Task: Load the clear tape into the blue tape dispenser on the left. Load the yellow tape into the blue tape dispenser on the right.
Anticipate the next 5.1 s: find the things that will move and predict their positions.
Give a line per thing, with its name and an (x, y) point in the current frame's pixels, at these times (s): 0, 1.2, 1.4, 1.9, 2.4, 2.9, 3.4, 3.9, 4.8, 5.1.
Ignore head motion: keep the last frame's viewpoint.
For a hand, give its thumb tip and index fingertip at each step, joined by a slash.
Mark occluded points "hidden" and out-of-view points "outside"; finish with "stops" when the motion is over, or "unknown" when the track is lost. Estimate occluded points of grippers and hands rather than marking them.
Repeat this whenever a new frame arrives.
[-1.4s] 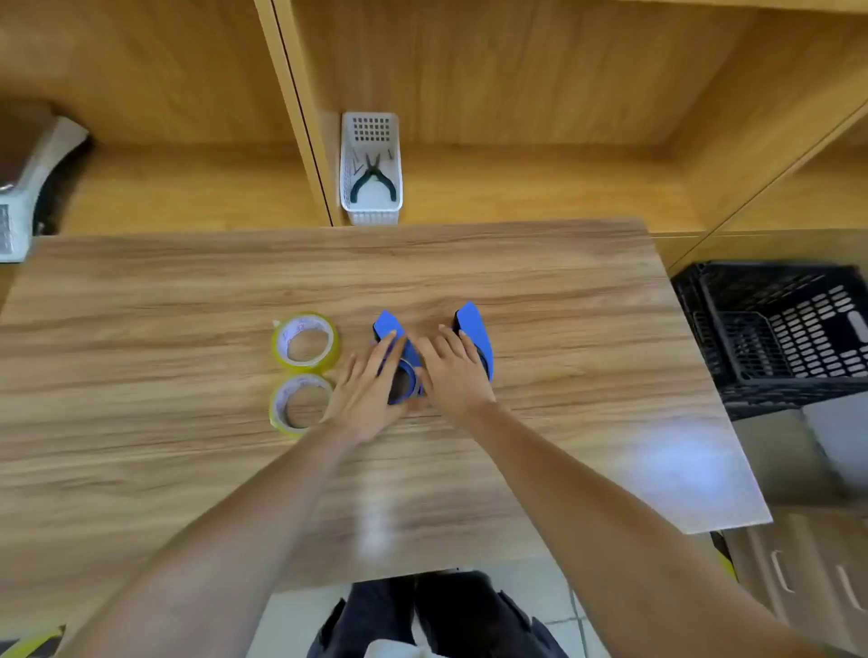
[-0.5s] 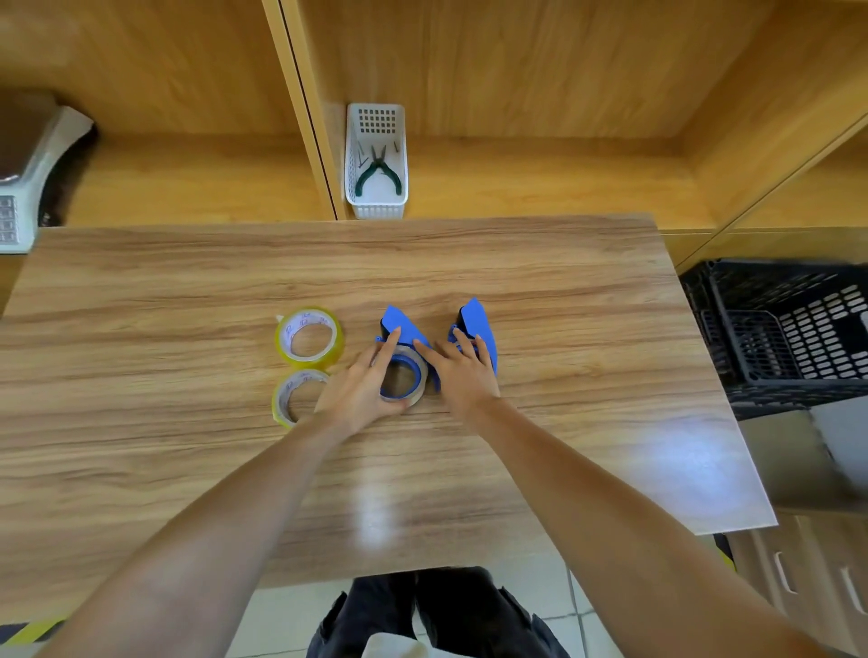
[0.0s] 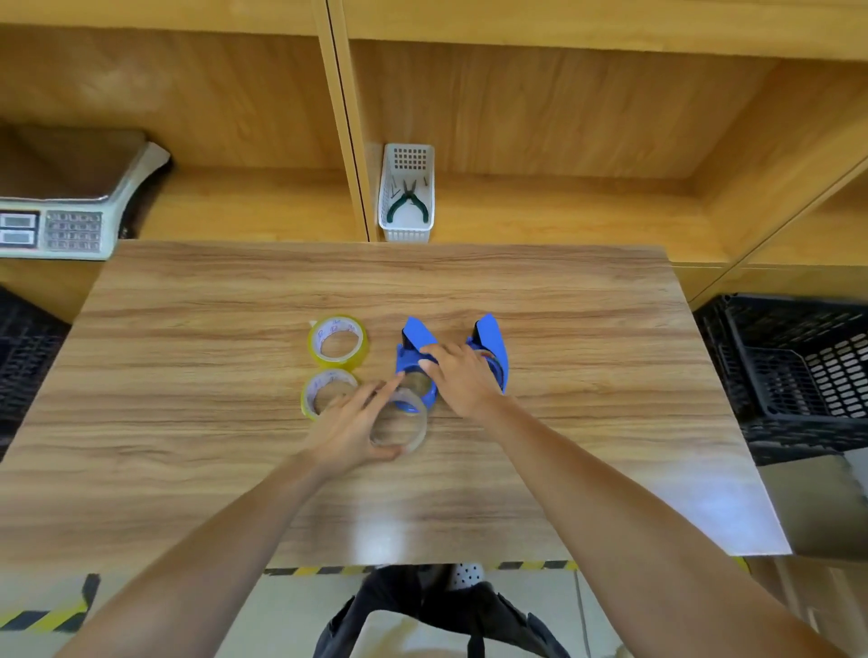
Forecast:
empty cardboard tape core: (397, 422) hidden hidden (378, 478) stops
empty cardboard tape core: (486, 370) (482, 375) (483, 374) (481, 376) (488, 365) (425, 405) (373, 474) stops
left hand: (405, 450)/(398, 373) (496, 400)/(479, 337) (496, 399)/(481, 336) (489, 404)/(482, 334) (498, 394)/(491, 326) (442, 442)/(426, 374) (388, 506)/(375, 427) (395, 489)/(381, 418) (358, 354)/(358, 329) (354, 361)/(357, 338)
right hand: (425, 360)/(427, 347) (503, 386)/(505, 343) (505, 384)/(509, 338) (524, 379)/(515, 343) (518, 365)/(513, 343) (476, 380)/(467, 381) (447, 404)/(437, 417) (448, 403)/(452, 424) (426, 334)/(419, 347) (418, 336)/(430, 337)

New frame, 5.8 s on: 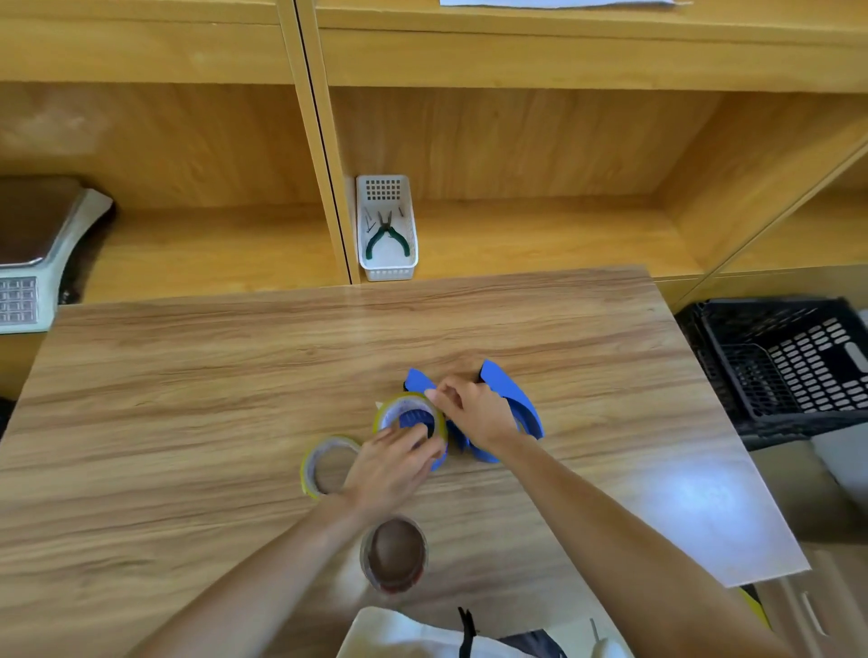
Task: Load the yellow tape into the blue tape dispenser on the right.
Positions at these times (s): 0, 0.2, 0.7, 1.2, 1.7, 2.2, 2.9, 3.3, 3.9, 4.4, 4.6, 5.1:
blue tape dispenser: (506, 406) (506, 406) (506, 406) (506, 406) (506, 406) (506, 406) (489, 414) (500, 416) (494, 405) (506, 399) stops
yellowish tape roll: (411, 423) (420, 434) (426, 433) stops
yellowish tape roll: (334, 468) (334, 468) (334, 468) (334, 468) (337, 469) (335, 469) (440, 392) (510, 408) (498, 429) (515, 422) stops
left hand: (427, 459)/(429, 457) (437, 476)/(442, 469) (420, 502)/(449, 463) (424, 476)/(456, 442) (339, 454)/(328, 412) (309, 451)/(313, 442) (416, 371)/(418, 363) (491, 380)/(489, 371) (472, 400)/(480, 394) (497, 394)/(501, 391) (496, 390)/(500, 389) (482, 397)/(499, 376)
right hand: (429, 391)/(443, 402) (430, 423)/(446, 415) (443, 419)/(457, 399) (438, 403)/(460, 402) (376, 431)/(362, 406) (362, 444)/(371, 423) (475, 383)/(478, 386) (545, 397)/(549, 399) (532, 413)/(536, 406) (543, 411)/(552, 403) (543, 407)/(554, 403) (535, 403)/(545, 397)

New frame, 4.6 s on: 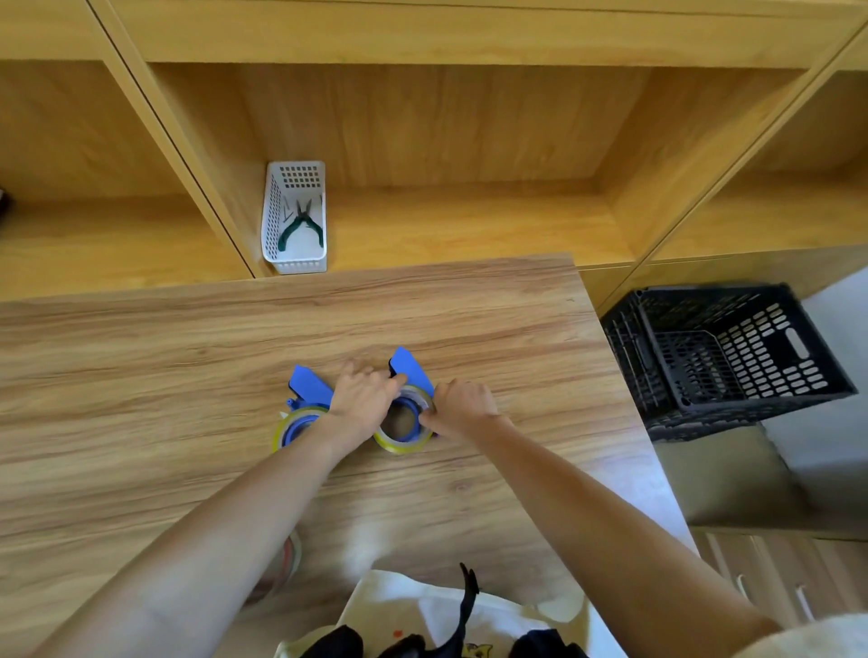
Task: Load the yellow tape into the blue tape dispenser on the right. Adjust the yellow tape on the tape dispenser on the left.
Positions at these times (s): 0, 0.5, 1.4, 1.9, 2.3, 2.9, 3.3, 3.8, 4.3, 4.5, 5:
blue tape dispenser: (308, 406) (308, 406) (308, 406) (318, 413) (316, 414) (311, 419) (310, 415) (307, 403) (306, 367) (306, 372) (304, 378)
yellowish tape roll: (302, 433) (302, 433) (302, 433) (314, 437) (316, 438) (307, 445) (311, 443) (301, 430) (294, 396) (294, 401) (297, 411)
left hand: (382, 389)/(390, 388) (367, 397)/(389, 374) (378, 414)/(393, 376) (348, 453)/(350, 400) (328, 454)/(347, 420) (296, 438)/(288, 385) (288, 449)/(270, 460) (264, 404)/(291, 419) (280, 358)/(303, 382) (288, 366)/(305, 386) (297, 380)/(306, 397)
right hand: (428, 406)/(445, 401) (419, 402)/(437, 395) (429, 402)/(441, 401) (391, 431)/(397, 380) (390, 442)/(394, 379) (350, 419)/(366, 376) (330, 439)/(337, 387) (329, 426)/(337, 374) (312, 361)/(339, 336) (329, 361)/(332, 341) (317, 368)/(328, 371)

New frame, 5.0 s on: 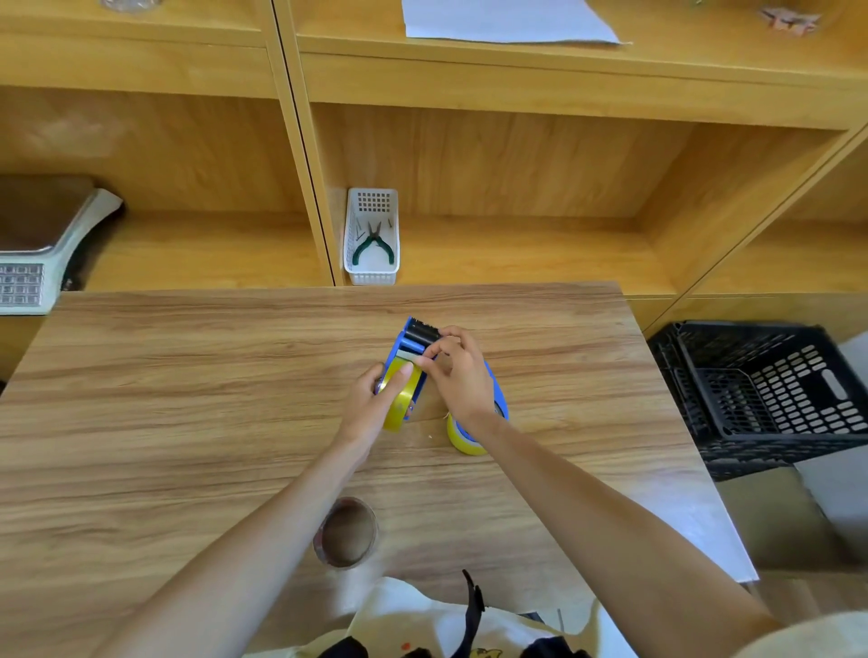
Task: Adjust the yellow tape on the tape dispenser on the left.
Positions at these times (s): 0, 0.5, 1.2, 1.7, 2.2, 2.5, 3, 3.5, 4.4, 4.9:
blue tape dispenser: (408, 364) (407, 370) (416, 368) (408, 371) (410, 378) (419, 387) (418, 391) (417, 397) (417, 394) (416, 388)
yellowish tape roll: (400, 392) (400, 396) (413, 391) (405, 393) (406, 400) (414, 409) (408, 410) (405, 418) (396, 417) (397, 412)
left hand: (412, 361)/(405, 383) (417, 377)/(412, 381) (426, 381)/(422, 379) (415, 363)/(413, 374) (412, 372)/(403, 370) (425, 416)/(424, 391) (422, 395)/(423, 393) (424, 395)/(421, 401) (400, 380)/(403, 409) (403, 383)/(405, 400)
right hand: (418, 356)/(426, 360) (423, 357)/(429, 365) (435, 346)/(437, 347) (433, 347)/(433, 353) (434, 341)/(431, 343) (445, 339)/(444, 342) (448, 337)/(448, 337) (455, 332)/(454, 336) (460, 354)/(462, 358) (455, 371)/(442, 359)

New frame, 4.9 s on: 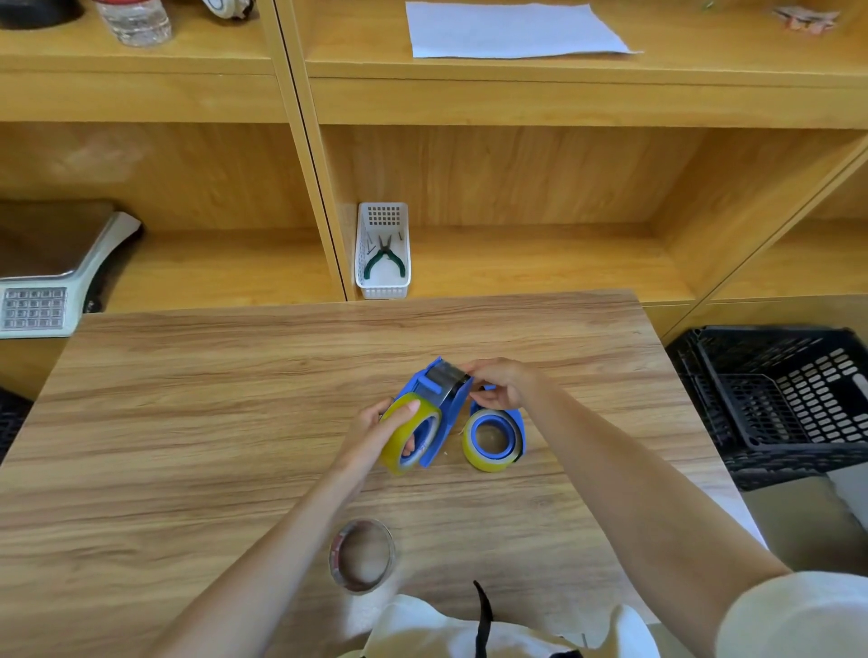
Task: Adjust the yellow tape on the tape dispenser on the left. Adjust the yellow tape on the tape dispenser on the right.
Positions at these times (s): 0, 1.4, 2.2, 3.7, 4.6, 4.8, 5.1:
blue tape dispenser: (430, 407) (424, 415) (411, 419) (439, 427) stops
blue tape dispenser: (495, 421) (495, 421) (495, 421) (496, 416) (494, 378) (495, 382) (480, 393)
yellowish tape roll: (411, 431) (415, 440) (404, 444) (423, 449) stops
yellowish tape roll: (491, 440) (491, 440) (491, 440) (492, 441) (482, 402) (482, 402) (473, 413)
left hand: (416, 403)/(419, 420) (408, 429)/(397, 423) (388, 445)/(385, 421) (427, 461)/(445, 419) (476, 402)/(474, 402) (479, 392)/(488, 387) (481, 390)/(476, 385)
right hand: (469, 387)/(455, 375) (416, 402)/(438, 406) (406, 417)/(425, 398) (499, 427)/(499, 377) (496, 396)/(513, 344) (494, 388)/(506, 344) (485, 383)/(486, 371)

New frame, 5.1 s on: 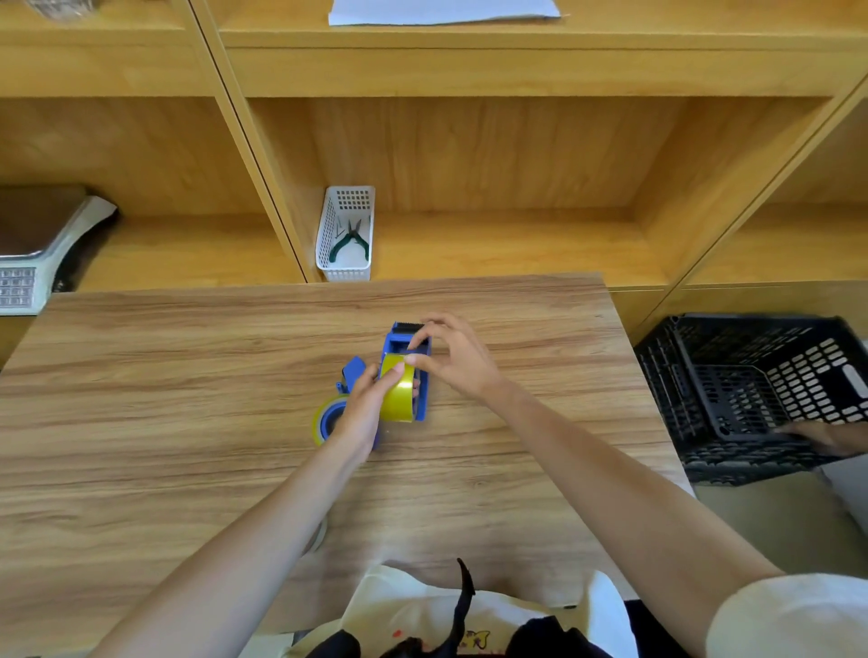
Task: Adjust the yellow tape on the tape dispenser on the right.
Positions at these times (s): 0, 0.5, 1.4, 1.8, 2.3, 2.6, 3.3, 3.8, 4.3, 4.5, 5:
blue tape dispenser: (406, 368) (397, 369) (418, 373) (422, 384) (428, 389) (431, 396) (420, 384) (420, 384) (418, 376) (420, 371) (430, 382)
yellowish tape roll: (399, 388) (394, 396) (417, 395) (414, 403) (419, 412) (419, 416) (402, 408) (402, 408) (406, 395) (409, 389) (422, 403)
left hand: (404, 364)/(405, 361) (400, 364)/(401, 366) (424, 386)/(402, 366) (420, 370)/(409, 374) (424, 402)/(431, 398) (418, 415)/(425, 401) (417, 378)/(411, 394) (404, 369)/(399, 399) (405, 353)/(413, 373) (409, 353)/(414, 368) (403, 371)/(395, 377)
right hand: (407, 357)/(413, 346) (413, 356)/(414, 359) (443, 333)/(443, 331) (453, 331)/(451, 336) (463, 326)/(461, 328) (474, 328)/(470, 333) (456, 359)/(460, 360) (456, 353)/(447, 346) (423, 359)/(425, 341) (423, 365)/(425, 338) (432, 378)/(433, 355)

